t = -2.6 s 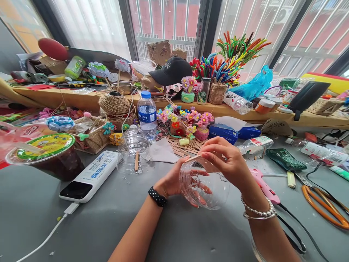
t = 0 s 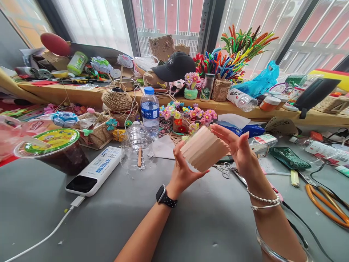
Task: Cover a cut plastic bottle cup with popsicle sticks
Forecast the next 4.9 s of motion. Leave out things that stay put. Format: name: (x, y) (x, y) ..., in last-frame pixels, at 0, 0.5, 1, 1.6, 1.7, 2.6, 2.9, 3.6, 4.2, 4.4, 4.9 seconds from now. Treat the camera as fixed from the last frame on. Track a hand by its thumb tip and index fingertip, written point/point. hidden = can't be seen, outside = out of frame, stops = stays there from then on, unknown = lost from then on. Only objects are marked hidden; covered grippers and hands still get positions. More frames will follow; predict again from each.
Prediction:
clear plastic bottle cup partly covered with popsicle sticks: (204, 149) (188, 142) (194, 142) (193, 142) (193, 142) (183, 139) (184, 141) (189, 140) stops
left hand: (209, 171)/(184, 143) (200, 160)/(169, 141) (180, 144)/(186, 135) (183, 145)/(182, 136) (183, 146)/(182, 137) (192, 158)/(162, 136) (198, 164)/(165, 137) (201, 167)/(169, 138) (202, 168)/(165, 140) stops
right hand: (242, 135)/(213, 128) (202, 145)/(206, 130) (205, 147)/(211, 127) (213, 138)/(209, 129) unknown

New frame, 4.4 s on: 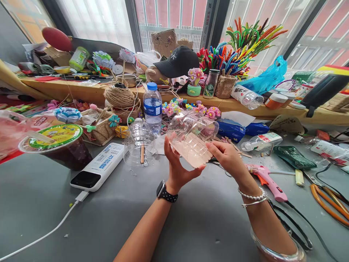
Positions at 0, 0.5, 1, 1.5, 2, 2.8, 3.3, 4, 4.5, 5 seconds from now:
clear plastic bottle cup partly covered with popsicle sticks: (193, 138) (193, 138) (193, 139) (192, 136) (191, 136) (192, 135) (194, 136) (194, 136) (187, 134) (189, 133)
left hand: (207, 167)/(169, 138) (207, 168)/(169, 138) (208, 169)/(170, 138) (202, 163)/(173, 134) (202, 163)/(171, 133) (199, 162)/(174, 131) (198, 162)/(175, 130) (185, 159)/(182, 131) (187, 157)/(176, 130) (184, 157)/(181, 131)
right hand: (206, 144)/(215, 156) (206, 145)/(214, 156) (204, 145)/(211, 156) (204, 143)/(210, 155) (204, 143)/(209, 155) (203, 143)/(206, 157) (204, 144)/(208, 159) (207, 148)/(209, 164) (209, 169)/(193, 156) (204, 177)/(184, 155)

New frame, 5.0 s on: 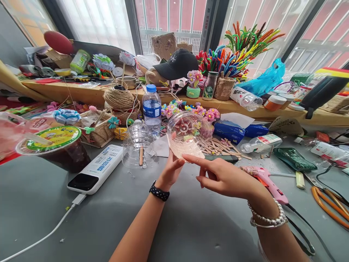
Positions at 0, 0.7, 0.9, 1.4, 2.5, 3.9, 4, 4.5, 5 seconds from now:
clear plastic bottle cup partly covered with popsicle sticks: (188, 135) (189, 136) (192, 139) (192, 140) (186, 141) (178, 139) (178, 140) (174, 139) (175, 138)
left hand: (183, 159)/(180, 133) (194, 162)/(174, 132) (198, 166)/(176, 132) (197, 165)/(175, 131) (186, 149)/(183, 143) (184, 149)/(185, 145) (184, 149)/(182, 143) (184, 149)/(183, 145) (183, 150)/(186, 148)
right hand: (203, 180)/(183, 157) (206, 155)/(204, 158) (209, 144)/(212, 157) (206, 142)/(206, 157) (194, 150)/(195, 161) (208, 153)/(209, 161) (213, 156)/(209, 161) (212, 148)/(211, 150) (206, 143)/(206, 143)

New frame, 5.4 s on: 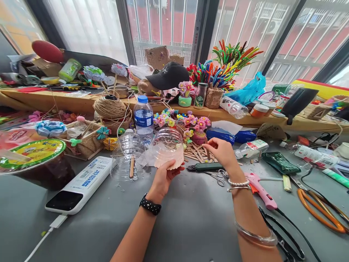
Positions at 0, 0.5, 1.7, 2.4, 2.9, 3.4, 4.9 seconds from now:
clear plastic bottle cup partly covered with popsicle sticks: (168, 148) (167, 149) (169, 148) (178, 148) (180, 148) (176, 148) (186, 153)
wooden popsicle stick: (208, 154) (199, 165) (193, 154) (205, 140) (207, 139) hidden (203, 153)
left hand: (176, 161)/(180, 160) (176, 160)/(180, 159) (178, 158)/(177, 153) (181, 164)/(162, 141) (178, 165)/(167, 141) (158, 153)/(169, 149) (186, 161)/(181, 151)
right hand: (204, 146)/(206, 149) (192, 154)/(190, 161) (186, 151)/(187, 150) (198, 148)/(196, 138) (199, 147)/(200, 132) (197, 152)/(188, 139) (208, 143)/(199, 137)

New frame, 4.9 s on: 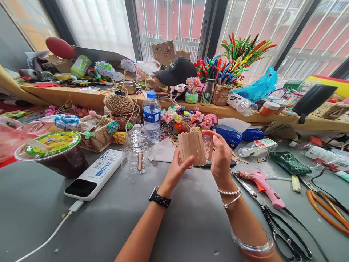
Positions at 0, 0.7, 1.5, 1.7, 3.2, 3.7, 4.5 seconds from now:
clear plastic bottle cup partly covered with popsicle sticks: (193, 148) (189, 149) (188, 149) (187, 148) (192, 146) (192, 146) (199, 154)
wooden popsicle stick: (211, 148) (204, 151) (200, 151) (199, 147) (200, 147) (199, 146) (205, 152)
left hand: (193, 156)/(187, 146) (197, 159)/(182, 146) (193, 156)/(183, 143) (193, 155)/(184, 143) (200, 166)/(181, 142) (198, 163)/(180, 142) (199, 165)/(190, 150)
right hand: (216, 138)/(207, 132) (213, 139)/(202, 133) (201, 143)/(200, 129) (198, 145)/(201, 127) (201, 144)/(203, 132) (200, 143)/(202, 132) (209, 139)/(210, 141)

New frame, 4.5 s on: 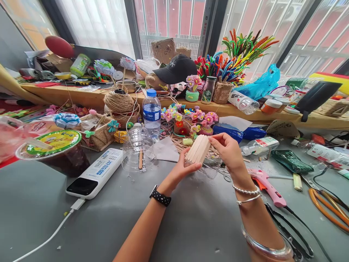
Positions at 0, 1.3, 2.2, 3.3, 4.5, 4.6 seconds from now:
clear plastic bottle cup partly covered with popsicle sticks: (199, 153) (173, 137) (174, 137) (183, 141) (190, 143) (190, 144)
wooden popsicle stick: (205, 151) (197, 150) hidden hidden hidden hidden
wooden popsicle stick: hidden hidden (203, 145) (192, 140) (198, 144) (198, 144)
left hand: (199, 163)/(191, 148) (175, 147)/(161, 140) (177, 147)/(163, 140) (191, 154)/(173, 139) (197, 163)/(180, 139) (197, 163)/(180, 139)
right hand: (209, 138)/(211, 139) (203, 153)/(201, 154) (209, 150)/(207, 151) (193, 144)/(196, 147) (197, 151)/(201, 126) (197, 151)/(201, 126)

